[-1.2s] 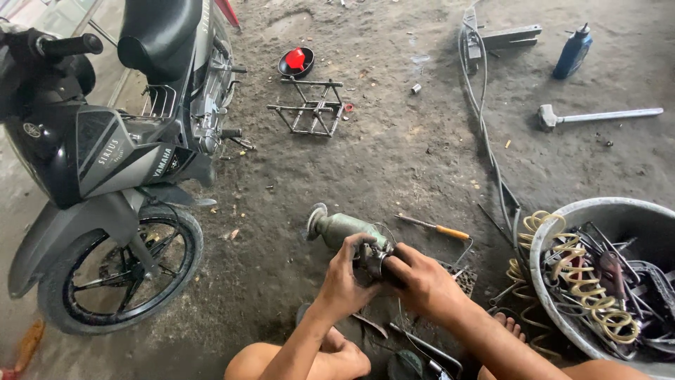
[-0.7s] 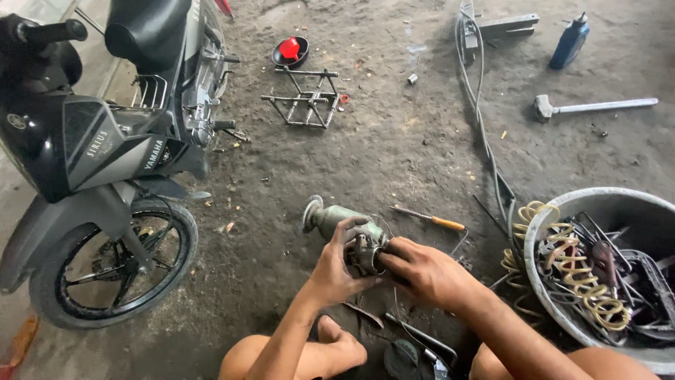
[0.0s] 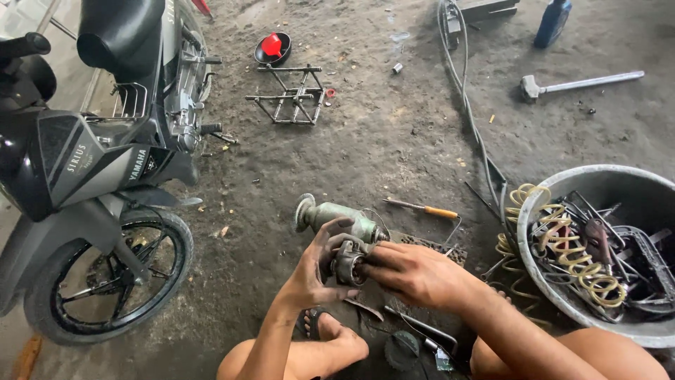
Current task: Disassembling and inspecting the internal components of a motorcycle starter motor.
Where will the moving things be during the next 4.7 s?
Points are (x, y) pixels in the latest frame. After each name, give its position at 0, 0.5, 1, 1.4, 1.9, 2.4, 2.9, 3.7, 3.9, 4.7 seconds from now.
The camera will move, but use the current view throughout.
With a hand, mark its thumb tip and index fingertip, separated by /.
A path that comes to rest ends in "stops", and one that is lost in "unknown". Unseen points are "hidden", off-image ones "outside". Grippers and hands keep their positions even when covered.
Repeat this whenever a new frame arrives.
small round metal motor assembly with bearing: (350, 266) (350, 266) (347, 268) (349, 274) (350, 278) (354, 274) (368, 255) (365, 244) stops
left hand: (357, 298)/(349, 222) (350, 301)/(352, 224) (348, 299)/(350, 224) (343, 307)/(353, 226) (342, 310)/(358, 229) (354, 309)/(363, 235) (363, 278)/(363, 258) (359, 266)/(361, 240) (355, 266)/(359, 239) (356, 266)/(353, 245)
right hand: (378, 278)/(365, 272) (374, 294)/(361, 274) (375, 301)/(359, 280) (371, 303)/(357, 278) (366, 305)/(356, 283) (362, 301)/(358, 281) (384, 283)/(370, 257) (384, 272)/(366, 246) (386, 269)/(367, 245) (387, 264)/(367, 245)

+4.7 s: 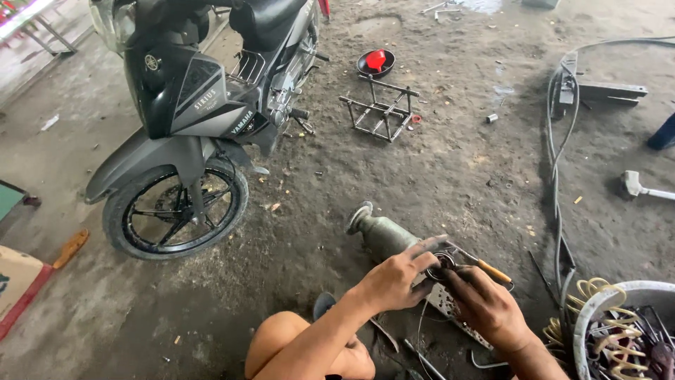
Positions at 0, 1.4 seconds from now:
left hand: (429, 287)/(436, 265) (428, 266)/(433, 255)
right hand: (457, 296)/(445, 271) (446, 271)/(437, 262)

